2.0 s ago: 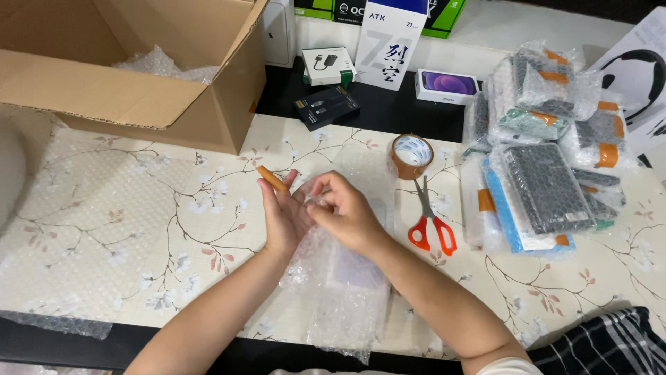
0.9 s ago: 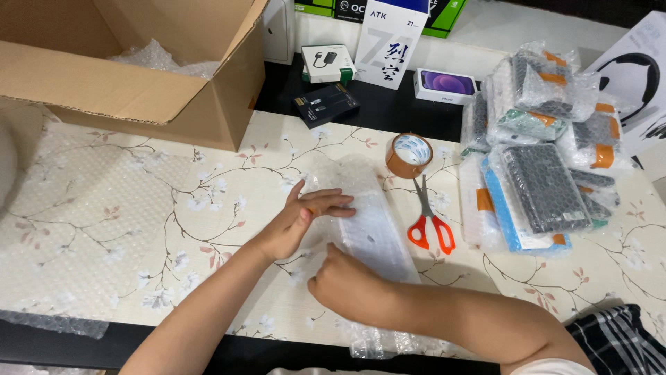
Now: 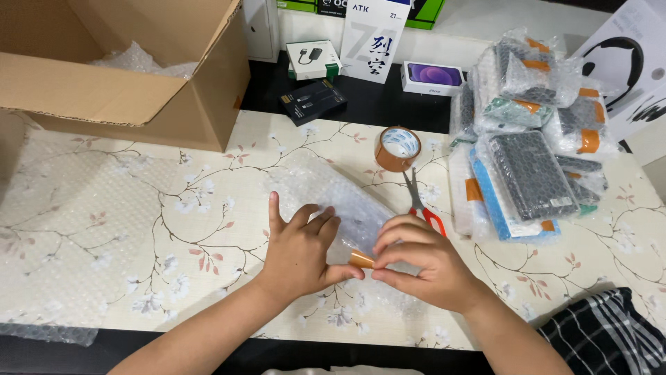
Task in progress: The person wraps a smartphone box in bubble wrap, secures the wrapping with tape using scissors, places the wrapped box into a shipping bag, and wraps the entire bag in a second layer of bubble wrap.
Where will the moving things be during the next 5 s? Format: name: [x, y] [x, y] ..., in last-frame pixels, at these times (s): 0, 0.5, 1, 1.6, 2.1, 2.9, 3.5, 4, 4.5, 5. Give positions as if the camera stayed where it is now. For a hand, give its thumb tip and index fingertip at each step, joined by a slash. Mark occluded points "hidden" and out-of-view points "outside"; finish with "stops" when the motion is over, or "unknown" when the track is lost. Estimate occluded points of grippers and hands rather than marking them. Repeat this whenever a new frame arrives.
phone box in bubble wrap: [352, 221] [359, 232] [356, 223] [349, 226] [337, 227] [337, 223] [343, 226] stops
strip of brown tape: [361, 259] [430, 206] [422, 202] [391, 206] [356, 200] [362, 290] [320, 299] [313, 282] [301, 277] [382, 254]
left hand: [364, 282]/[333, 223] [325, 261]/[349, 220] [334, 247]/[349, 213] [336, 240]/[345, 209] [338, 253]/[331, 236] [341, 243]/[334, 224] [341, 238]/[341, 211] [328, 201]/[333, 203] [325, 202]/[332, 197] [347, 247]/[337, 230]
right hand: [370, 276]/[374, 268] [457, 204]/[447, 206] [441, 199]/[432, 197] [407, 213]/[401, 203] [373, 212]/[364, 200] [373, 309]/[371, 274] [323, 309]/[325, 261] [319, 288]/[326, 231] [310, 285]/[323, 214] [394, 265]/[391, 244]

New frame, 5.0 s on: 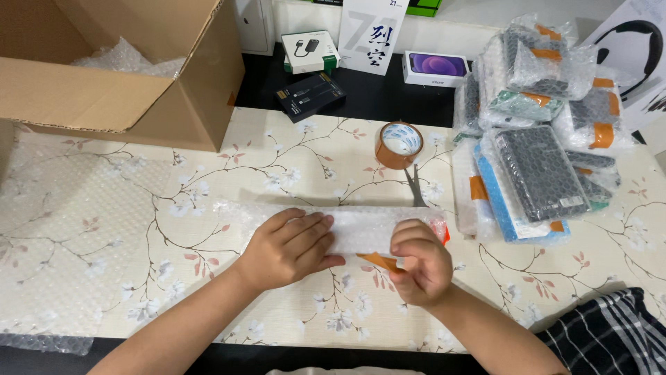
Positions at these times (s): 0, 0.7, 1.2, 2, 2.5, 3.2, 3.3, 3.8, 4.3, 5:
phone box in bubble wrap: [341, 229] [331, 229] [332, 230] [328, 230] [331, 231] [329, 233] [331, 233] [337, 230] [339, 226] [362, 212]
strip of brown tape: [381, 261] [340, 233] [335, 246] [330, 234] [326, 239] [331, 240] [331, 240] [335, 240] [336, 246] [326, 216]
left hand: [344, 254]/[334, 235] [341, 254]/[330, 238] [338, 257]/[317, 210] [337, 256]/[321, 222] [336, 259]/[321, 219] [337, 282]/[330, 226] [336, 279]/[331, 226] [335, 249]/[334, 223] [344, 269]/[368, 205] [359, 206]/[319, 174]
right hand: [393, 274]/[390, 250] [353, 237]/[350, 235] [346, 245]/[343, 252] [330, 253]/[333, 243] [328, 256]/[324, 247] [318, 270]/[323, 252] [321, 277]/[324, 252] [329, 281]/[321, 258] [360, 292]/[350, 289] [372, 164]/[384, 129]

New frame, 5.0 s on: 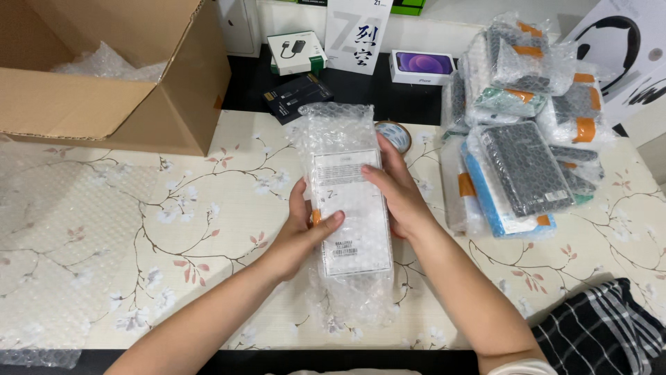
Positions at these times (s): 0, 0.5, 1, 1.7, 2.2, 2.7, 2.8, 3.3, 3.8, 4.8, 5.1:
phone box in bubble wrap: [351, 211] [357, 200] [354, 197] [331, 166] [306, 177] [297, 160] [296, 159] [307, 161] [345, 233] [340, 247] [344, 254]
strip of brown tape: [315, 217] [319, 233] [312, 223] [304, 211] [277, 180] [267, 170] [265, 169] [271, 168] hidden hidden hidden
left hand: [347, 206]/[307, 175] [345, 185]/[341, 151] [346, 220]/[328, 166] [337, 184]/[282, 116] [280, 142]/[247, 155] [261, 135]/[231, 153] [259, 133]/[229, 151] [266, 135]/[254, 151] [299, 169]/[328, 191] [313, 185]/[316, 190] [323, 186]/[312, 180]
right hand: [359, 164]/[371, 128] [382, 198]/[390, 156] [373, 219]/[388, 200] [365, 188]/[372, 131] [354, 217]/[359, 168] [327, 224]/[333, 219] [331, 234]/[330, 232] [355, 211]/[349, 207] [382, 215]/[382, 178] [352, 180]/[349, 184] [354, 183]/[359, 184]

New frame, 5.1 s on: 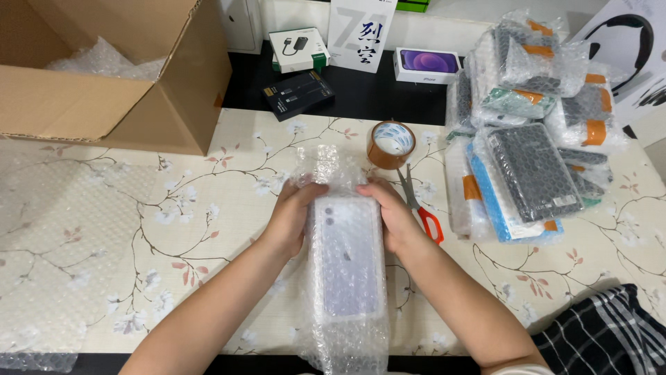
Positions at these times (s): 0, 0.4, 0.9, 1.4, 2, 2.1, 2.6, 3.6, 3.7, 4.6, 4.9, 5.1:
phone box in bubble wrap: [347, 257] [348, 260] [355, 200] [329, 149] [318, 165] [321, 168] [318, 166] [341, 212] [333, 212] [329, 248] stops
left hand: [325, 188]/[314, 181] [328, 192]/[327, 178] [348, 181]/[348, 151] [329, 126]/[291, 100] [278, 127]/[300, 152] [289, 140]/[285, 154] [315, 149]/[288, 153] [342, 195]/[328, 153] [332, 193]/[325, 159] [329, 181]/[323, 171] [328, 187]/[328, 172] [336, 181]/[321, 158]
right hand: [356, 184]/[362, 186] [361, 191]/[359, 177] [393, 180]/[399, 151] [341, 176]/[362, 116] [346, 220]/[362, 144] [344, 210]/[367, 147] [332, 220]/[348, 178] [371, 159]/[370, 159] [371, 163]/[363, 165] [355, 183]/[353, 177] [347, 187]/[346, 181] [354, 186]/[355, 179]

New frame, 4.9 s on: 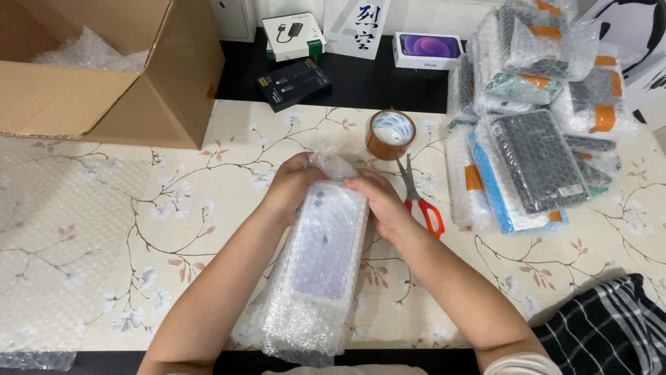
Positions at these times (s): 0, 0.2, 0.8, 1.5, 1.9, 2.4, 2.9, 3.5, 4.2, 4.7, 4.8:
phone box in bubble wrap: [326, 242] [327, 241] [339, 186] [321, 209] [317, 208] [311, 210] [317, 210] [325, 208] [324, 206] [327, 220] [327, 220]
roll of brown tape: [390, 134] [390, 134] [390, 134] [390, 134] [390, 134] [390, 134] [390, 134] [390, 134] [390, 134] [369, 139] [365, 148]
left hand: [325, 178]/[325, 162] [332, 172]/[317, 148] [337, 235]/[337, 199] [331, 286]/[321, 270] [330, 276]/[331, 254] [330, 267]/[325, 263] [324, 232]/[314, 219] [342, 278]/[332, 257] [340, 273]/[337, 246] [336, 245]/[333, 225] [334, 205]/[329, 186]
right hand: [344, 178]/[343, 171] [351, 177]/[352, 170] [364, 231]/[354, 230] [341, 278]/[342, 270] [340, 269]/[339, 249] [334, 263]/[330, 233] [336, 261]/[341, 247] [338, 256]/[344, 232] [368, 213]/[366, 178] [374, 144]/[377, 138] [371, 154]/[371, 146]

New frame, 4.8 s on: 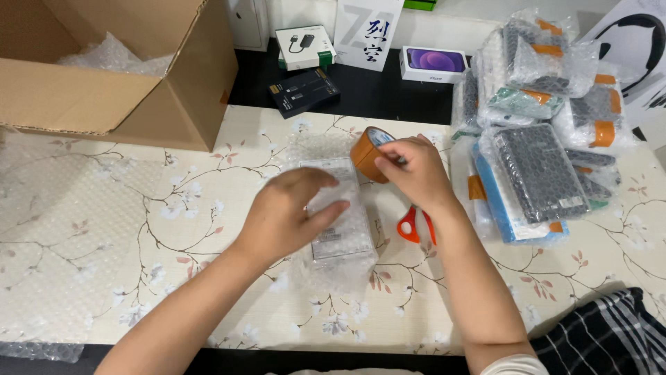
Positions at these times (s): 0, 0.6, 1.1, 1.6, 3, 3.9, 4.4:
roll of brown tape: [374, 154] [366, 180] [356, 179] [366, 179] [319, 183] [322, 245] [317, 245]
left hand: [343, 207]/[338, 189] [348, 177]/[346, 172] [326, 164]/[322, 173] [348, 182]/[337, 182] [294, 157]/[300, 175] [327, 209]/[326, 213] [318, 206]/[323, 211]
right hand: [378, 161]/[378, 153] [358, 194]/[354, 181] [364, 190]/[359, 178] [367, 187]/[362, 176] [400, 196]/[405, 190] [414, 238]/[435, 236] [453, 248]/[432, 197]

